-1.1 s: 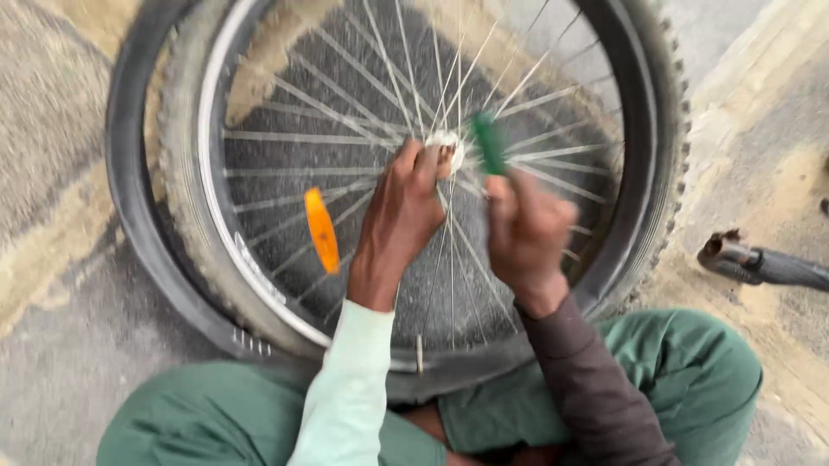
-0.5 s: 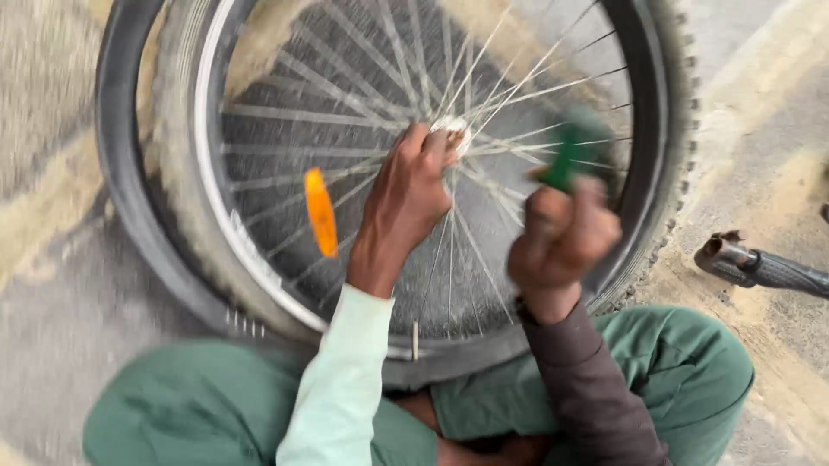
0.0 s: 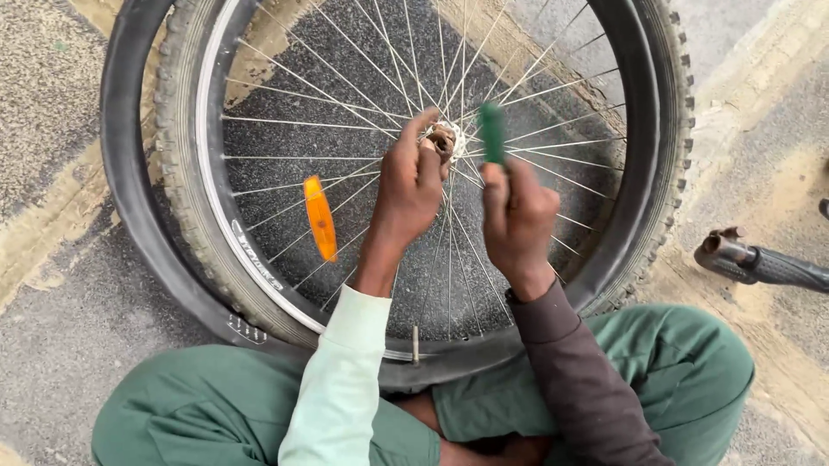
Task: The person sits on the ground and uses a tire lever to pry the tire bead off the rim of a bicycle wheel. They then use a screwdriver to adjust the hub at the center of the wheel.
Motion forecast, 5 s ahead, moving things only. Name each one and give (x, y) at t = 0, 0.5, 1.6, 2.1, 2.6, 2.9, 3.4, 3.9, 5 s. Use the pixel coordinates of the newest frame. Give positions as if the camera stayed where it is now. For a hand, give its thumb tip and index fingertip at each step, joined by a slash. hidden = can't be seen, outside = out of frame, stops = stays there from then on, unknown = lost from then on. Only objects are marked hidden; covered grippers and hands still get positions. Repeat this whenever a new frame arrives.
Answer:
green-handled screwdriver: (494, 145) (533, 162) (538, 153) (528, 160) (496, 182) (493, 181) (493, 180) (493, 180) (487, 175)
left hand: (430, 148)/(438, 117) (432, 153)/(431, 133) (457, 142)/(448, 113) (464, 156)/(459, 118) stops
right hand: (495, 167)/(492, 165) (512, 174)/(518, 161) (528, 156)/(537, 134) (516, 172)/(530, 154) (492, 193)/(504, 181) (494, 191)/(503, 177) (494, 189)/(502, 176) (495, 187)/(501, 176) (470, 180)/(491, 156)

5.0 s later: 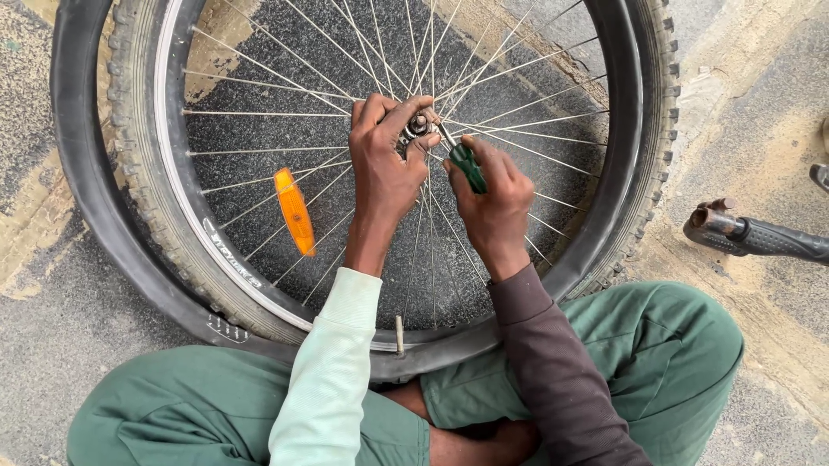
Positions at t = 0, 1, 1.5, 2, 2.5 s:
green-handled screwdriver: (461, 157) (460, 149) (461, 145) (461, 172) (428, 202)
left hand: (435, 136)/(429, 99) (432, 133)/(429, 96) (428, 131)/(418, 87) (424, 131)/(430, 91) (406, 148)/(434, 99)
right hand: (444, 163)/(464, 137) (443, 147)/(455, 155) (450, 140)/(449, 159) (461, 152)/(447, 158) (429, 185)/(420, 184)

